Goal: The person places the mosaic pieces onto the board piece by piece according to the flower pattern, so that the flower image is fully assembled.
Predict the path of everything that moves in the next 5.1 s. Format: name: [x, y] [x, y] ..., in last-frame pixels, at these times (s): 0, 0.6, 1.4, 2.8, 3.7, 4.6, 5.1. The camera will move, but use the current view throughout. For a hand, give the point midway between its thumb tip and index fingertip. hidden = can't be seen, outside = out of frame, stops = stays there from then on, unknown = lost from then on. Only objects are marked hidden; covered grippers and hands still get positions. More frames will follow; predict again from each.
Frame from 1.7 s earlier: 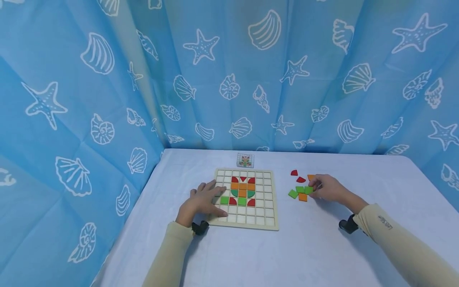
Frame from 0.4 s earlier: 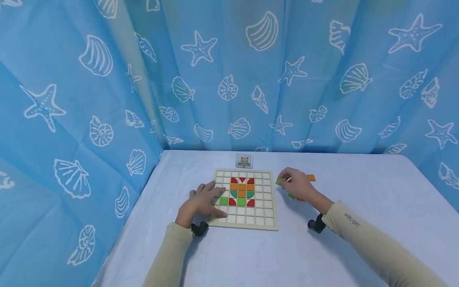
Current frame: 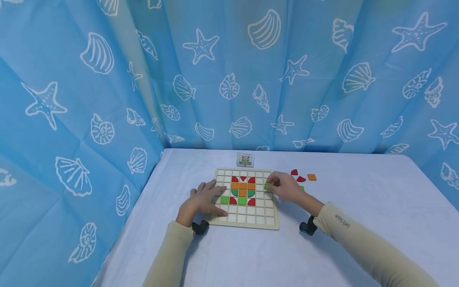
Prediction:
green square tile: [268, 187] [260, 199] stops
right hand: [268, 184] [261, 196] [262, 200] [270, 184] [290, 179] [298, 184] [300, 184]

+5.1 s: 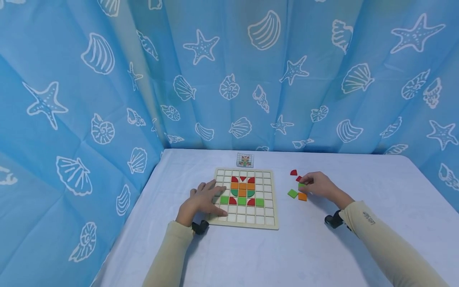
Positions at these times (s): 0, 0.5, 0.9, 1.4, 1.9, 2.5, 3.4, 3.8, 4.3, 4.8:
green square tile: [302, 187] [303, 185] [306, 181] [295, 179] [278, 185] [259, 196] [242, 206] [241, 209] stops
right hand: [299, 184] [301, 184] [303, 179] [295, 177] [278, 183] [260, 193] [244, 202] stops

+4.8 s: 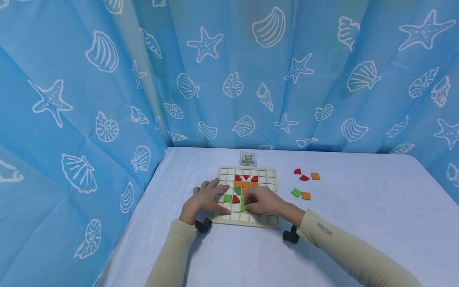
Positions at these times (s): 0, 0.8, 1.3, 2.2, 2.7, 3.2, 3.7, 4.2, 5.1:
orange square tile: [315, 176] [315, 176] [315, 176] [315, 176] [315, 176] [315, 176] [316, 175] [315, 170] [280, 176]
right hand: [247, 204] [269, 187] [290, 181] [311, 174] [311, 175] [311, 176] [313, 176] [313, 171] [279, 174]

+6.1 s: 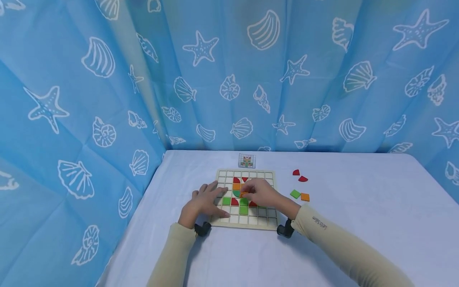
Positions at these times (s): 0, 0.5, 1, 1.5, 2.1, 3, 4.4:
orange square tile: [245, 194] [235, 206] stops
right hand: [244, 193] [237, 202] [236, 204] [235, 207] [235, 208] [248, 192] [294, 172]

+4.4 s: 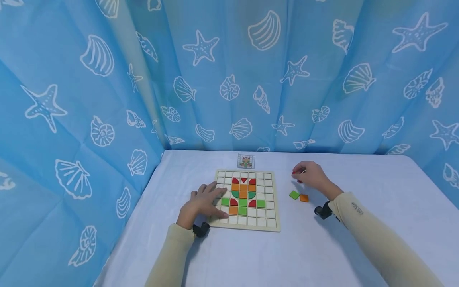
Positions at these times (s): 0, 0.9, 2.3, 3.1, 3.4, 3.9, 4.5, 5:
red quarter-circle tile: [295, 171] [295, 171] [278, 169] [263, 179] [253, 183] [244, 196] [227, 204] [225, 209]
right hand: [293, 173] [303, 173] [280, 168] [262, 179] [254, 184] [245, 195] [229, 202] [228, 203]

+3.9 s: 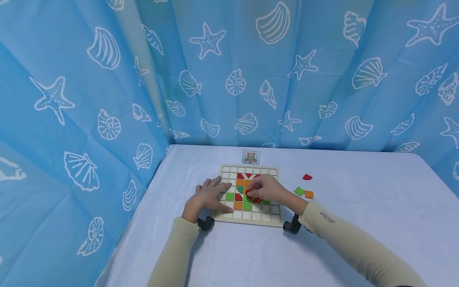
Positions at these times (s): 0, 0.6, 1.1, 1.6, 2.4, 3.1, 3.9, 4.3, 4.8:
red quarter-circle tile: [249, 192] [231, 200] [230, 205] stops
right hand: [250, 191] [234, 197] [233, 198] [247, 185] [290, 175] [307, 190] [309, 192] stops

